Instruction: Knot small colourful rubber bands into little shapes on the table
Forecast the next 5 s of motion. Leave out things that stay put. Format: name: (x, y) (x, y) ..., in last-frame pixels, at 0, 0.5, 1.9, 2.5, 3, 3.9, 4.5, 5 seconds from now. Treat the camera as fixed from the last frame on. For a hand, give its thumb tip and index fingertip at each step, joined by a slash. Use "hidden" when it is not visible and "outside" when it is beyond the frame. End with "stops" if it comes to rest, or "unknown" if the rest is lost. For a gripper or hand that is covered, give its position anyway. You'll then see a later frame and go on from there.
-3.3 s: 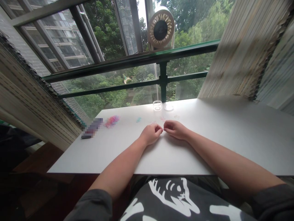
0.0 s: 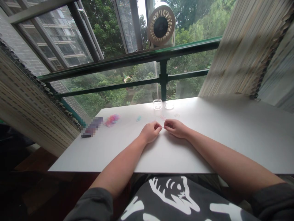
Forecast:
small pink rubber band: (162, 128) (162, 128) (153, 122) stops
left hand: (161, 128)/(161, 129) (161, 128)/(161, 129) (152, 123)/(152, 122) (144, 121)/(148, 117) (136, 126)/(133, 124) (121, 127)/(116, 125) (119, 129)/(116, 126) (118, 128)/(116, 127)

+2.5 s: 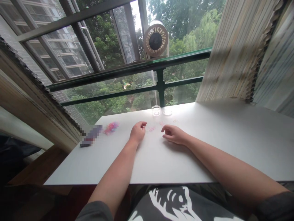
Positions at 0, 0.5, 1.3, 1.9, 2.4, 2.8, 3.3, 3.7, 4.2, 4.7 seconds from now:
small pinkish-purple rubber band: hidden hidden hidden hidden hidden (126, 131) (157, 128) (161, 134) stops
left hand: (143, 128)/(147, 124) (135, 134)/(132, 131) (120, 135)/(115, 132) (118, 136)/(115, 134) (117, 136)/(115, 135) (125, 132)/(125, 130) (156, 128)/(156, 127) (160, 135)/(160, 133) (162, 137)/(162, 136) (162, 138)/(162, 136)

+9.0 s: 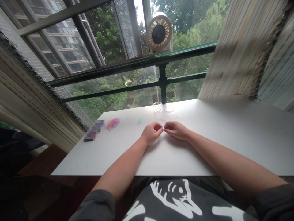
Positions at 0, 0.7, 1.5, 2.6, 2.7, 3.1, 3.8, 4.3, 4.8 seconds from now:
small pinkish-purple rubber band: (164, 130) (163, 130) (162, 129) (152, 125) stops
left hand: (163, 130)/(162, 129) (163, 131)/(162, 127) (160, 130)/(162, 128) (152, 125)/(152, 125) (150, 124)/(151, 125) (150, 125)/(151, 125) (140, 124)/(141, 121) (125, 132)/(121, 128) (120, 128)/(119, 125)

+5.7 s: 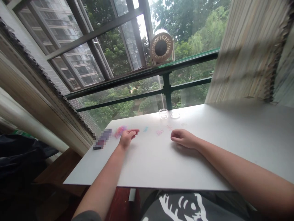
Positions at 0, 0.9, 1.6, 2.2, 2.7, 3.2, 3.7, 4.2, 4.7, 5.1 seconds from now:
small pink rubber band: (137, 132) (173, 131) (172, 134) stops
left hand: (136, 132)/(139, 130) (168, 136)/(175, 129) (170, 135)/(172, 131) (172, 135)/(172, 136) (171, 135)/(172, 135) stops
right hand: (173, 140)/(174, 141) (174, 131)/(174, 135) (174, 135)/(175, 138) stops

